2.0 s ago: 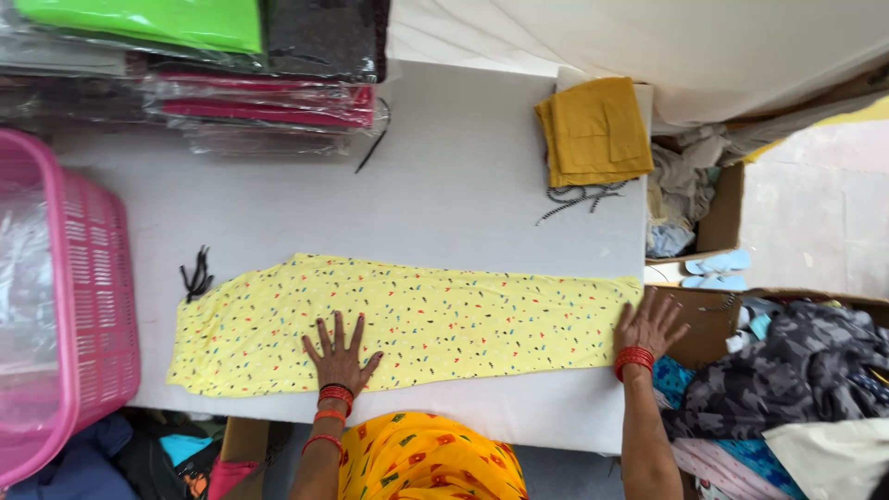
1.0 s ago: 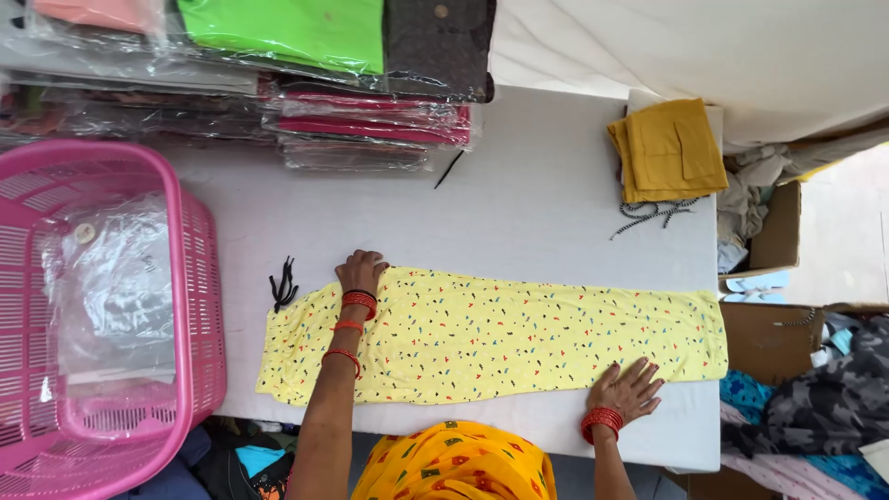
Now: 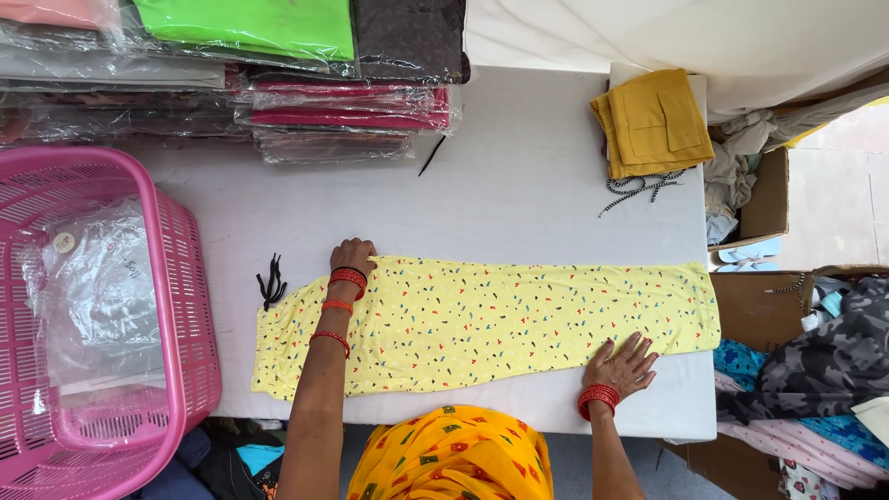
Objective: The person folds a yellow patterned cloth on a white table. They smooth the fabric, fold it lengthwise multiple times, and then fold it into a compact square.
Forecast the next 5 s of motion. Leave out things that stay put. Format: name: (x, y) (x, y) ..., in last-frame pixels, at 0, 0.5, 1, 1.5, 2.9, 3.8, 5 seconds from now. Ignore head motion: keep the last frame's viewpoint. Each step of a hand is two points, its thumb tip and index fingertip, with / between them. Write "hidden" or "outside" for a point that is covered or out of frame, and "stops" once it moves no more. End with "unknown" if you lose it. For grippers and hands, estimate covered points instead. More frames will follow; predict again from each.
yellow patterned drawstring pants: (479, 324) (479, 323) (475, 326) (478, 325) (478, 325) (475, 323) (410, 333)
left hand: (374, 265)/(371, 257) (368, 295)/(370, 284) (381, 276)/(371, 281) (383, 285)/(341, 258) (397, 287)/(381, 260) (463, 291)/(440, 260) (396, 297)/(406, 287)
right hand: (610, 340)/(642, 331) (607, 339)/(638, 328) (593, 333)/(629, 324) (393, 310)/(397, 274) (611, 287)/(640, 266) (678, 308)/(694, 313) (452, 384)/(459, 357)

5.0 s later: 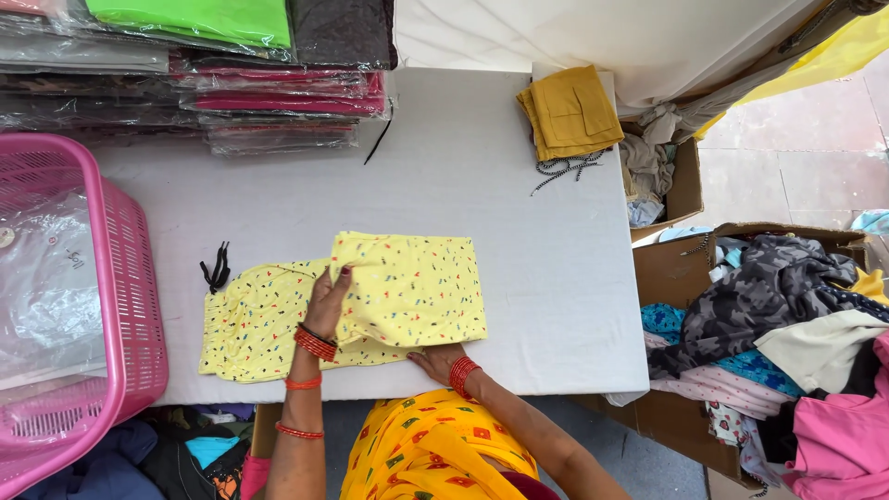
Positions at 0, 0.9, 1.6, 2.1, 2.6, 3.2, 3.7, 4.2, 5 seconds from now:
yellow patterned drawstring pants: (364, 308) (347, 311) (340, 306) (332, 313) (339, 313) (403, 294) stops
left hand: (347, 271)/(359, 264) (307, 300)/(302, 290) (311, 312)/(304, 285) (316, 310)/(293, 297) (324, 303)/(305, 298) (391, 307)/(375, 278) (405, 296)/(398, 270) (407, 275)/(384, 251) (386, 288)/(379, 264)
right hand: (407, 357)/(414, 333) (427, 345)/(440, 337) (434, 314)/(437, 279) (434, 275)/(456, 245) (457, 278)/(472, 284) (487, 290)/(503, 260) (471, 296)/(481, 264) (506, 252)/(521, 227) (533, 275)/(556, 255)

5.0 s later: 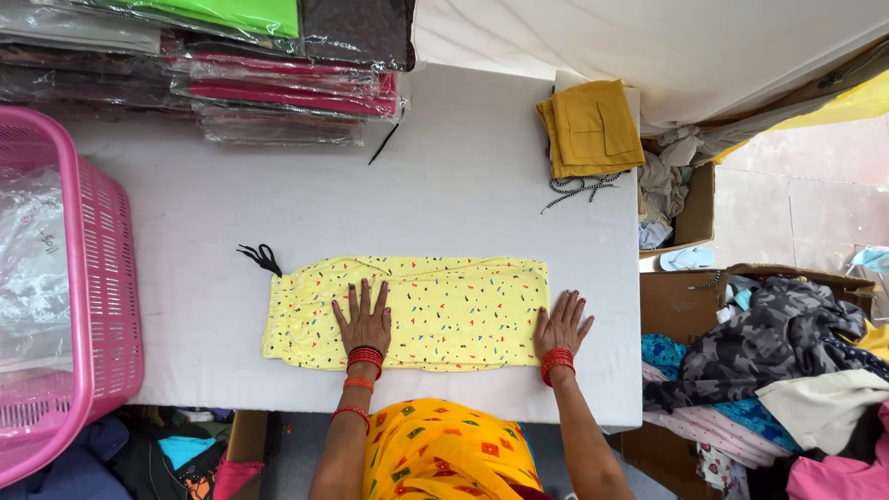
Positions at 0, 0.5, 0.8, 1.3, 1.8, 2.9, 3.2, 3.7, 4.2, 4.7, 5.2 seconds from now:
yellow patterned drawstring pants: (408, 312) (408, 312) (408, 312) (408, 312) (408, 312) (408, 312) (408, 312) (413, 318) (412, 320) (454, 336) (412, 323)
left hand: (387, 309)/(382, 283) (397, 347)/(394, 315) (405, 328)/(385, 299) (421, 280)/(416, 252) (405, 264)/(398, 238) (430, 333)/(420, 300) (370, 312)/(354, 282) (373, 297)/(370, 275) (422, 300)/(417, 273) (469, 307)/(470, 284) (436, 357)/(452, 353)
right hand: (541, 307)/(566, 289) (487, 343)/(510, 316) (477, 334)/(510, 310) (442, 276)/(451, 247) (543, 259)/(571, 241) (443, 346)/(461, 316) (534, 342)/(566, 325) (540, 315)/(568, 312) (548, 308)/(550, 315) (601, 322)/(601, 322) (372, 299)/(380, 294)

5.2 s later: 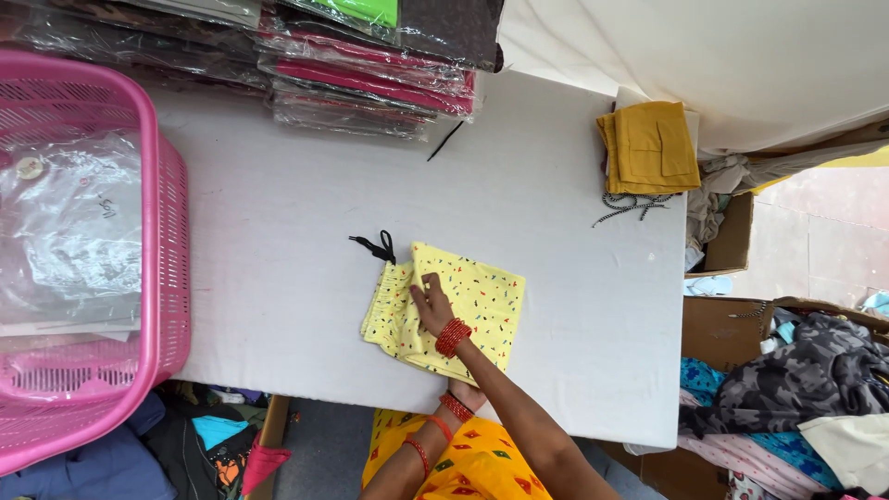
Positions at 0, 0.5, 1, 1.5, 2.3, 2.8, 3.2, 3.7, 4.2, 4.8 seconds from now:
yellow patterned drawstring pants: (451, 314) (430, 316) (434, 309) (436, 312) (461, 308) stops
left hand: (463, 351)/(479, 348) (436, 370)/(448, 376) (421, 304)/(417, 270) (392, 304)/(367, 280) (468, 300)/(460, 267) (412, 271)/(406, 248) (451, 266)/(456, 232) (529, 274)/(536, 247) (472, 326)/(464, 293) (393, 287)/(372, 263)
right hand: (413, 287)/(420, 282) (371, 305)/(370, 293) (442, 360)/(450, 323) (490, 314)/(511, 307) (461, 298)/(465, 267) (514, 268)/(541, 251) (523, 330)/(558, 316) (527, 354)/(555, 336) (475, 314)/(498, 288) (495, 354)/(518, 325)

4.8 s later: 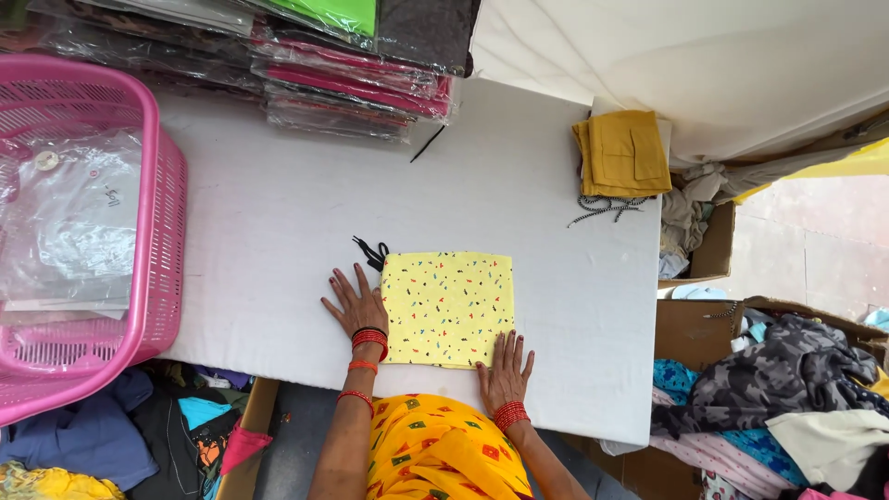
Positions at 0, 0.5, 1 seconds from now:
left hand: (380, 286)/(361, 262) (419, 292)/(417, 265) (397, 272)/(393, 251)
right hand: (478, 358)/(502, 330) (450, 292)/(457, 261) (505, 292)/(532, 276)

